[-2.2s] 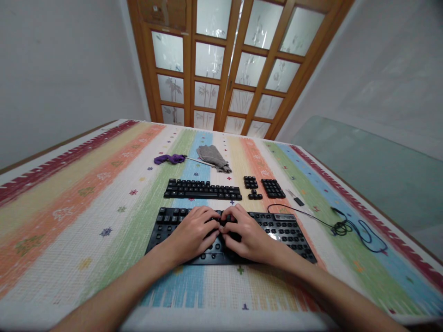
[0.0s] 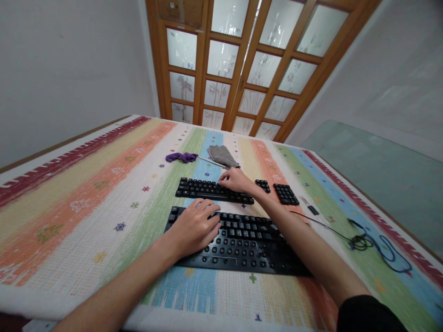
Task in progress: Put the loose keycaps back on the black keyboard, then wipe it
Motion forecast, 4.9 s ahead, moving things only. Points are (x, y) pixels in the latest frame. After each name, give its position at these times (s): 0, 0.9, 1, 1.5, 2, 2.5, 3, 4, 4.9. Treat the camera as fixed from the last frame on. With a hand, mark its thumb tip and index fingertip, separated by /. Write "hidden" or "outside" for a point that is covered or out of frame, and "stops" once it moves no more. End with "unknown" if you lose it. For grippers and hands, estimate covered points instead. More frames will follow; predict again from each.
black keycap: (219, 184) (219, 183) (219, 183) (226, 198) (226, 230) stops
left hand: (221, 224)/(219, 224) (220, 224)/(220, 224) (220, 224)/(220, 225) (220, 227)/(220, 223) (217, 226)/(219, 222) (219, 229)/(222, 222) (222, 234)/(225, 228) (224, 236)/(224, 238) (216, 218)/(212, 218)
right hand: (220, 183)/(218, 185) (220, 183)/(218, 182) (220, 184)/(218, 183) (227, 200)/(226, 198) (228, 234)/(226, 230) (228, 234)/(223, 233) (229, 233)/(222, 231) (231, 232)/(227, 235) (223, 186)/(219, 187)

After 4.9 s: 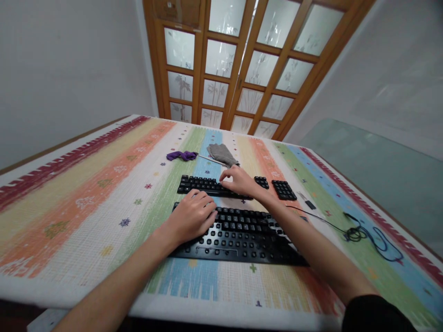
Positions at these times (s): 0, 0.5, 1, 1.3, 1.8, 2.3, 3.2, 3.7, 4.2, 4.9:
black keycap: (214, 181) (214, 179) (213, 177) (218, 177) (220, 214) (218, 226) stops
left hand: (217, 212)/(214, 213) (203, 197)/(203, 204) (208, 198)/(201, 204) (212, 199)/(202, 207) (204, 199)/(210, 199) (208, 203)/(208, 205) (210, 206)/(209, 209) (212, 209)/(211, 213) (206, 199)/(202, 203) (204, 195)/(201, 201)
right hand: (223, 183)/(220, 184) (215, 180)/(213, 181) (215, 179)/(213, 179) (218, 180)/(217, 180) (222, 217)/(221, 215) (222, 226)/(218, 230) (220, 233)/(217, 232) (218, 233)/(218, 238) (215, 183)/(213, 185) (210, 178)/(207, 179)

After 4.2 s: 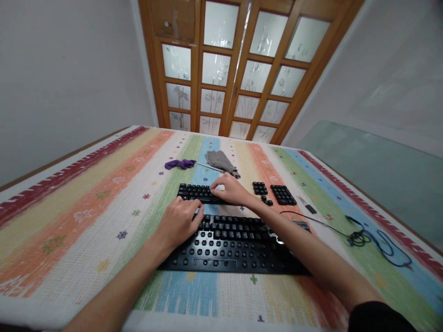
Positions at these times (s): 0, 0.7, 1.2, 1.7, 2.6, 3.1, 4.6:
black keycap: (208, 187) (208, 187) (210, 181) (212, 229) (211, 233) (209, 232) hidden
left hand: (203, 207)/(200, 212) (202, 204)/(199, 209) (201, 203)/(198, 210) (202, 205)/(200, 209) (205, 235)/(206, 238) (202, 235)/(199, 241) (201, 239)/(213, 240)
right hand: (213, 191)/(211, 193) (208, 185)/(205, 187) (210, 182)/(208, 184) (213, 233)/(211, 231) (212, 243)/(209, 241) (209, 241)/(211, 247) (205, 185)/(201, 187)

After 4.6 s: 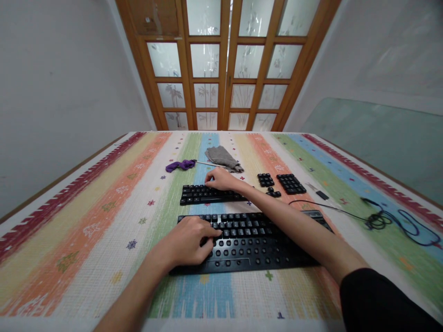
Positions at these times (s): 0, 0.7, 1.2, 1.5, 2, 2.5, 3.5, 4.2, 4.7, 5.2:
black keycap: (206, 184) (214, 183) (221, 213) (215, 229) (212, 238) stops
left hand: (210, 240)/(222, 240) (209, 237)/(220, 237) (207, 234)/(219, 231) (195, 231)/(203, 225) (187, 212)/(188, 214) (202, 227)/(205, 224) (208, 237)/(212, 232) (209, 237)/(207, 243) (212, 244)/(210, 244) (215, 246)/(211, 245)
right hand: (208, 184)/(205, 186) (215, 185)/(215, 185) (223, 212)/(222, 211) (215, 235)/(214, 233) (210, 238)/(212, 240) (211, 236)/(211, 238) (216, 235)/(214, 235) (214, 234)/(213, 234) stops

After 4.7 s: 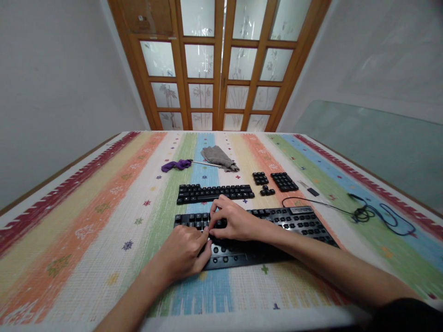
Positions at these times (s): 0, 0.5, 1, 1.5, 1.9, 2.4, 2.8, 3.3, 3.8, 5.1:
black keycap: (198, 185) (198, 185) (198, 185) (198, 185) (198, 184) (197, 197) (199, 231) stops
left hand: (210, 241)/(208, 242) (212, 244)/(208, 243) (211, 242)/(206, 242) (192, 223)/(193, 223) (185, 216)/(188, 220) (187, 219)/(190, 217) (193, 237)/(197, 231) (196, 237)/(201, 234) (197, 236)/(197, 242) (175, 210)/(176, 215)
right hand: (210, 233)/(209, 232) (210, 234)/(210, 232) (210, 231)/(210, 232) (205, 181)/(202, 183) (199, 186)/(198, 186) (198, 200)/(199, 198) (202, 237)/(202, 232) (202, 236)/(203, 236) (204, 242)/(204, 241) (196, 184)/(193, 186)

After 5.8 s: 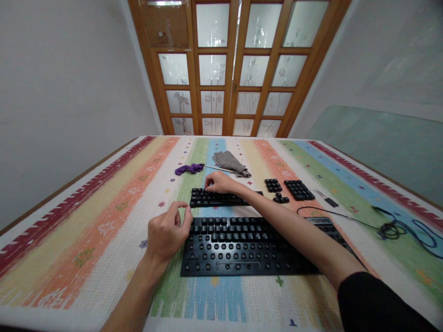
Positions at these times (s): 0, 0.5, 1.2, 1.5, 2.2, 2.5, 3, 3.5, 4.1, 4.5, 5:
black keycap: (206, 188) (205, 225) (206, 237) stops
left hand: (188, 208)/(187, 209) (194, 225)/(200, 222) (201, 241)/(204, 239) (202, 241)/(205, 240) (201, 240)/(200, 244) (201, 241)/(194, 252) (199, 241)/(195, 253) (199, 242)/(194, 253) (193, 217)/(191, 221) (183, 210)/(184, 216) (183, 210)/(182, 215)
right hand: (209, 189)/(206, 189) (210, 227)/(207, 224) (209, 239)/(208, 240) (210, 240)/(211, 243) (209, 242)/(210, 244) (208, 247)/(209, 245) (206, 243)/(208, 242) (207, 245)/(211, 244) (203, 188)/(202, 190) stops

